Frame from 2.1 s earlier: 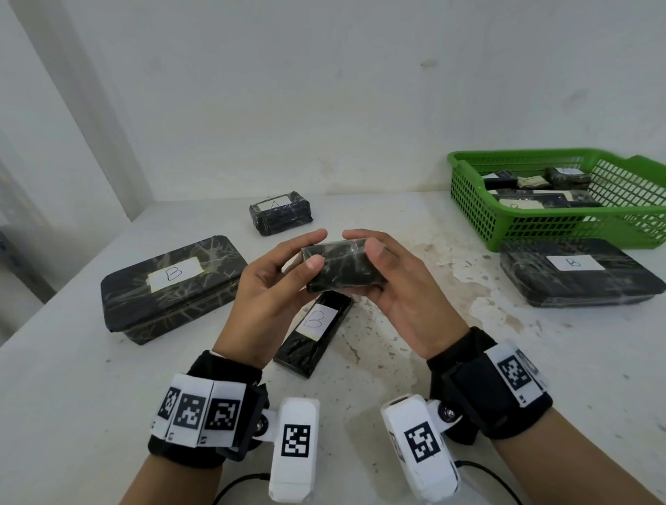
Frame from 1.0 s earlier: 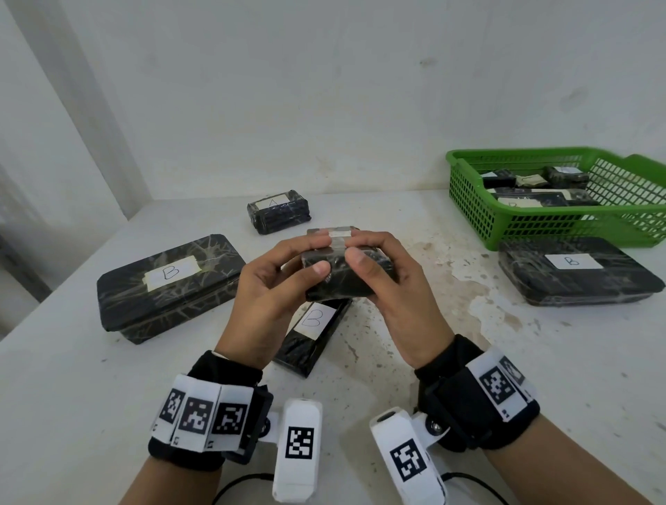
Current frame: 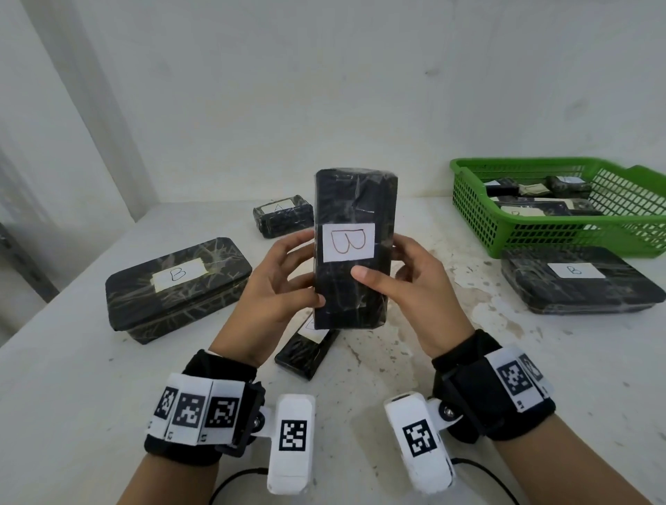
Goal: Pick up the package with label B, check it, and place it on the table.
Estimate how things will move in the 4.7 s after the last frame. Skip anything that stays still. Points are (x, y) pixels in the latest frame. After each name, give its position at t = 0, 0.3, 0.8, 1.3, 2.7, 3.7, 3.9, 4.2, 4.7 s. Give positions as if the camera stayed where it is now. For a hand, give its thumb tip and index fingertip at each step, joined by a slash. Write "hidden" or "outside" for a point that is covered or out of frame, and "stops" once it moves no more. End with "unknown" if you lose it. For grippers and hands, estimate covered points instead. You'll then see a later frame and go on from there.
medium black wrapped package labeled B: (354, 248) (359, 240) (347, 252) (350, 254) (358, 270) (388, 264) (459, 259) (616, 276) outside
left hand: (320, 303)/(318, 236) (329, 279)/(321, 229) (309, 254)/(318, 236) (321, 260)/(321, 237) (327, 264)/(330, 252) (314, 216)/(343, 232) (411, 216)/(421, 234) (524, 270)/(525, 274) (506, 295)/(516, 302)
right hand: (354, 267)/(372, 228) (355, 280)/(375, 241) (362, 283)/(364, 240) (391, 230)/(362, 235) (354, 251)/(368, 246) (446, 273)/(433, 244) (537, 272)/(518, 236) outside outside

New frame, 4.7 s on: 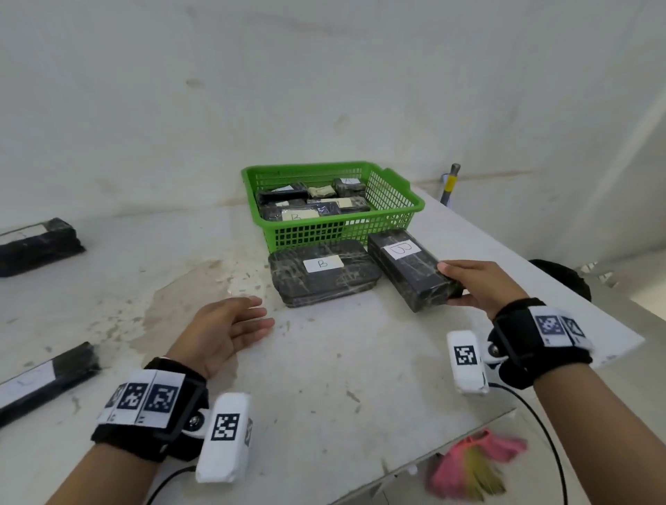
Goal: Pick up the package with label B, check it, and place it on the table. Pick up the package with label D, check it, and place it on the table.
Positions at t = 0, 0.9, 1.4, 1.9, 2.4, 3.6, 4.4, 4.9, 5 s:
medium black wrapped package labeled B: (412, 269) (400, 269) (367, 258) stops
slim flat black package with white label: (37, 383) (37, 383) (37, 383) outside outside outside outside outside outside
left hand: (253, 299)/(262, 303) (253, 299)/(261, 303) (41, 301)/(57, 302) outside outside outside outside outside outside
right hand: (438, 267)/(434, 266) (393, 243)/(403, 238) (152, 313)/(156, 314) (43, 379)/(79, 356) (74, 333)/(84, 321) (53, 299)/(35, 305) (40, 308)/(39, 297) (31, 315)/(35, 289) (32, 320)/(38, 295)

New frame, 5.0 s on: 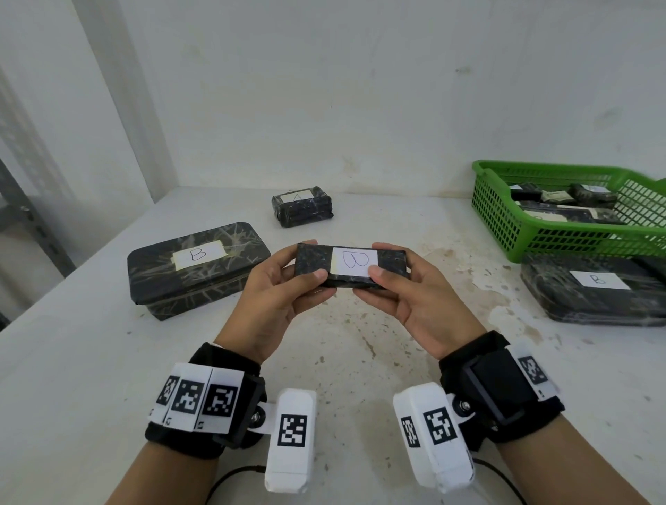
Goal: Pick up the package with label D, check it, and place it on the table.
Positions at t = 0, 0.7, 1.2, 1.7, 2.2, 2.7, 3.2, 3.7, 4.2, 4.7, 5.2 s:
slim flat black package with white label: (351, 266) (345, 275) (354, 279) (361, 284) (354, 273) (351, 264) (346, 268) (347, 271) (350, 280) (349, 255) (347, 261)
left hand: (329, 271)/(322, 244) (308, 262)/(322, 257) (319, 267)/(330, 258) (341, 284)/(340, 266) (330, 260)/(329, 248) (309, 249)/(332, 254) (316, 251)/(330, 258) (324, 258)/(330, 262) (336, 268)/(334, 270) (326, 257)/(305, 231) (296, 243)/(319, 251)
right hand: (372, 268)/(368, 247) (360, 274)/(357, 258) (372, 258)/(358, 263) (373, 259)/(363, 267) (380, 247)/(374, 266) (402, 239)/(379, 252) (391, 243)/(369, 258) (379, 250)/(363, 262) (361, 264)/(362, 268) (382, 253)/(385, 234) (387, 257)/(380, 236)

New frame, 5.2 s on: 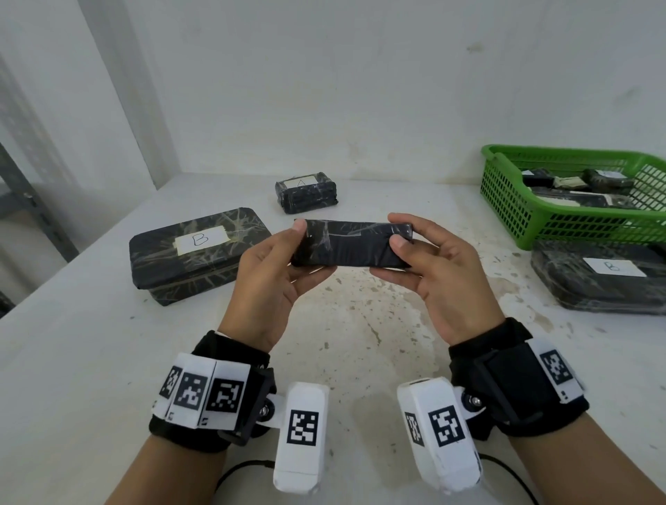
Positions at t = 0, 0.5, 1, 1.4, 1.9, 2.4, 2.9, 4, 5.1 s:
slim flat black package with white label: (353, 244) (352, 255) (362, 262) (359, 258) (358, 260) (352, 249) (353, 246) (358, 258) (348, 245)
left hand: (299, 226)/(323, 234) (308, 232)/(325, 241) (335, 255)/(334, 246) (335, 260)/(331, 243) (335, 248)/(331, 245) (328, 231)/(327, 226) (321, 241)/(326, 238) (355, 259)/(335, 259) (305, 238)/(323, 237)
right hand: (393, 241)/(386, 219) (398, 232)/(383, 239) (377, 244)/(383, 249) (366, 263)/(378, 245) (358, 265)/(383, 242) (400, 233)/(384, 234) (404, 228)/(387, 230) (370, 254)/(382, 248) (390, 238)/(386, 218)

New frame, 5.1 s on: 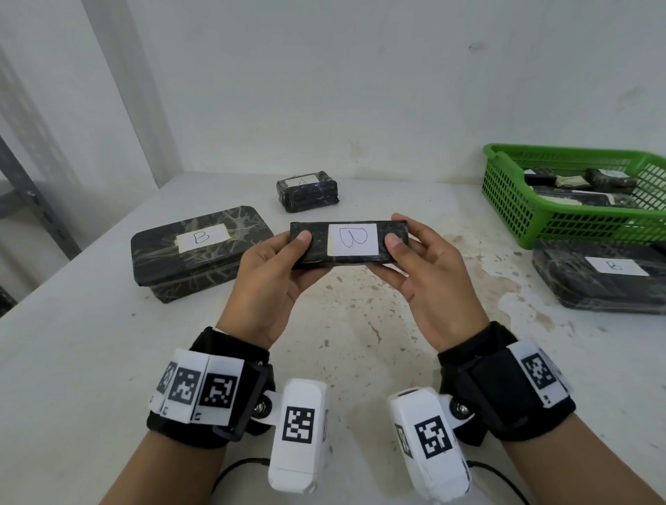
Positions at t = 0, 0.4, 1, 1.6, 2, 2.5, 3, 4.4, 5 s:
slim flat black package with white label: (349, 243) (347, 246) (345, 251) (354, 250) (357, 253) (363, 248) (349, 252) (355, 241) (366, 249)
left hand: (306, 235)/(324, 235) (297, 227)/(321, 238) (304, 226)/(326, 238) (337, 243)/(358, 232) (341, 249)/(359, 238) (339, 247)/(363, 235) (343, 240)/(313, 187) (334, 231)/(344, 224) (350, 246)/(358, 237)
right hand: (391, 236)/(387, 216) (392, 238)/(381, 226) (396, 229)/(364, 219) (374, 232)/(352, 233) (379, 241)/(358, 240) (362, 251)/(357, 236) (356, 260)/(367, 218) (377, 236)/(362, 213) (379, 234)/(367, 243)

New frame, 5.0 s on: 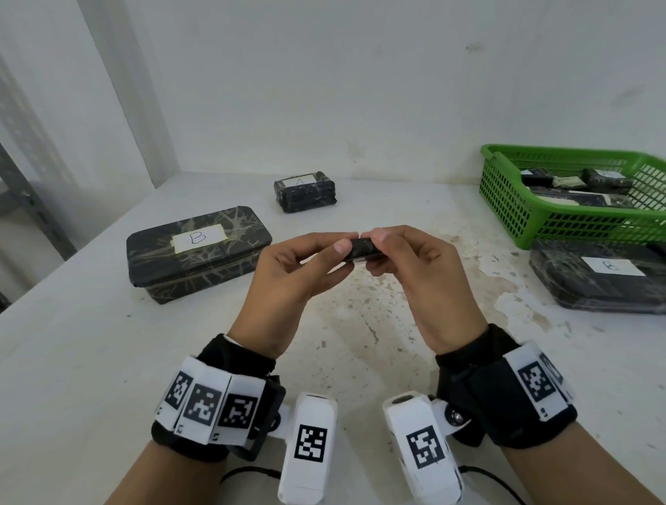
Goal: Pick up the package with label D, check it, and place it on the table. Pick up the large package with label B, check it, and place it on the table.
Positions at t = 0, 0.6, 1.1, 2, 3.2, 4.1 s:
slim flat black package with white label: (363, 249) (367, 252) (351, 240) (586, 292) (629, 326) (635, 328)
large dark marbled lidded box labeled B: (198, 250) (198, 250) (198, 250) (198, 250) (198, 250) (216, 250)
left hand: (346, 246)/(354, 237) (350, 252)/(360, 241) (299, 224)/(320, 225) (530, 297)/(545, 308) (475, 304)/(490, 309) (188, 231)/(137, 229)
right hand: (376, 234)/(364, 243) (366, 239)/(361, 246) (395, 245)/(392, 235) (655, 289)/(656, 278) outside (355, 252)/(359, 251)

